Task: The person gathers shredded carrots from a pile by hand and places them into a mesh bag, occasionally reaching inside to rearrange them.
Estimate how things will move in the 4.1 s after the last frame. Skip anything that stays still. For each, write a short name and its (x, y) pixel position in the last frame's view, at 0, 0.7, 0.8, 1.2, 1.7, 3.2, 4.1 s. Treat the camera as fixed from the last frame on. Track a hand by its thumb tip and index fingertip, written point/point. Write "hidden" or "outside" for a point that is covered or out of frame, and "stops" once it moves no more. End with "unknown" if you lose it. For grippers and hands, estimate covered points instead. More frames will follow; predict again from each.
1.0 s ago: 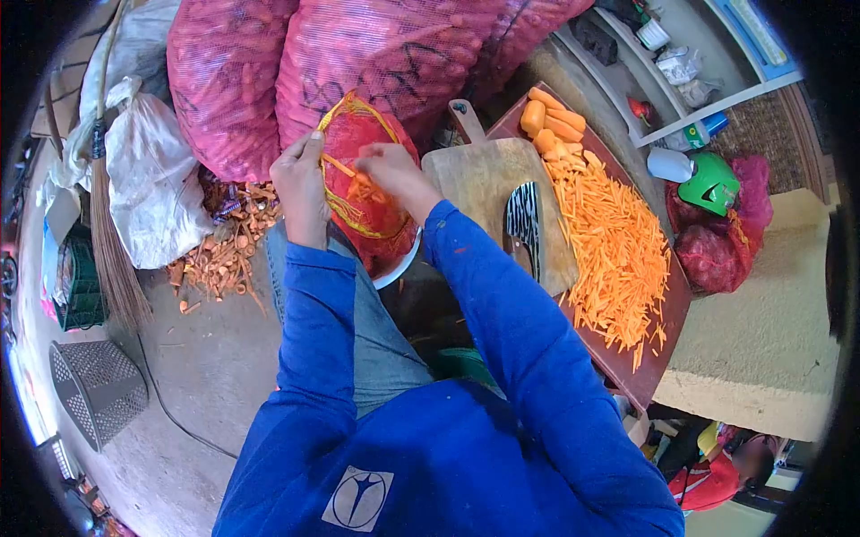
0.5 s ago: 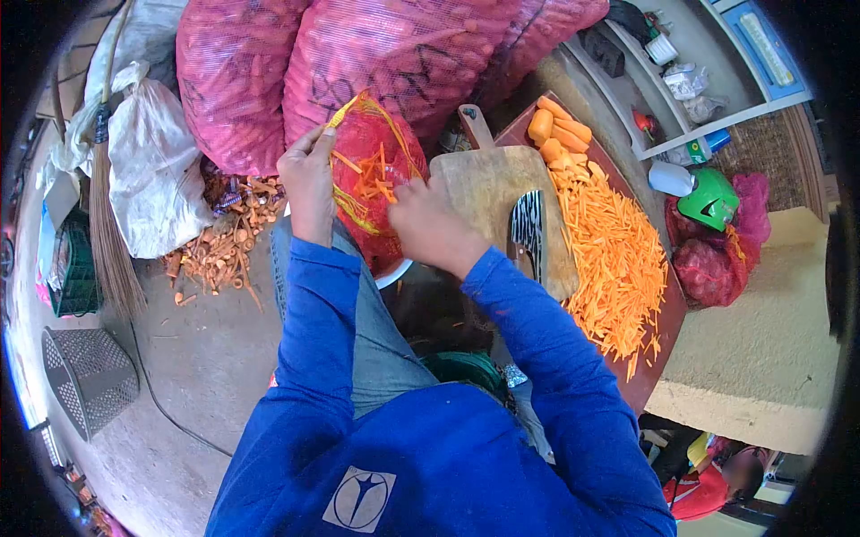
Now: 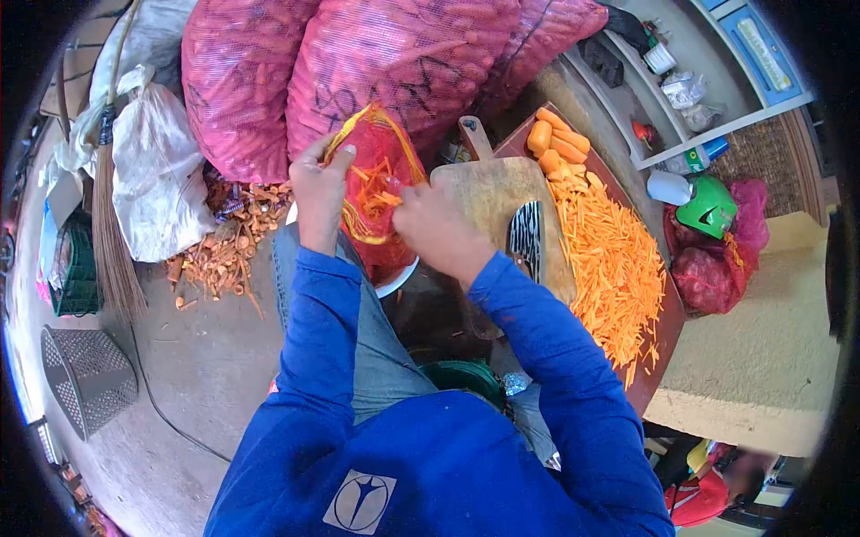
red mesh bag with yellow rim: (375, 191) (388, 191) (399, 191) (401, 187) (406, 141) (465, 241) (444, 241)
handful of shredded carrots: (372, 192) (384, 207) (386, 204) (404, 231) (441, 243) hidden hidden
left hand: (351, 146)/(346, 134) (339, 137)/(338, 125) (341, 142)/(340, 131) (339, 96)/(344, 85) outside (409, 176)/(411, 147) (377, 183)/(377, 139)
right hand: (412, 224)/(413, 220) (443, 215)/(427, 207) (476, 199)/(462, 189) (477, 152)/(461, 147) (555, 79)/(547, 72) (500, 335)/(491, 323) (580, 245)/(574, 216)

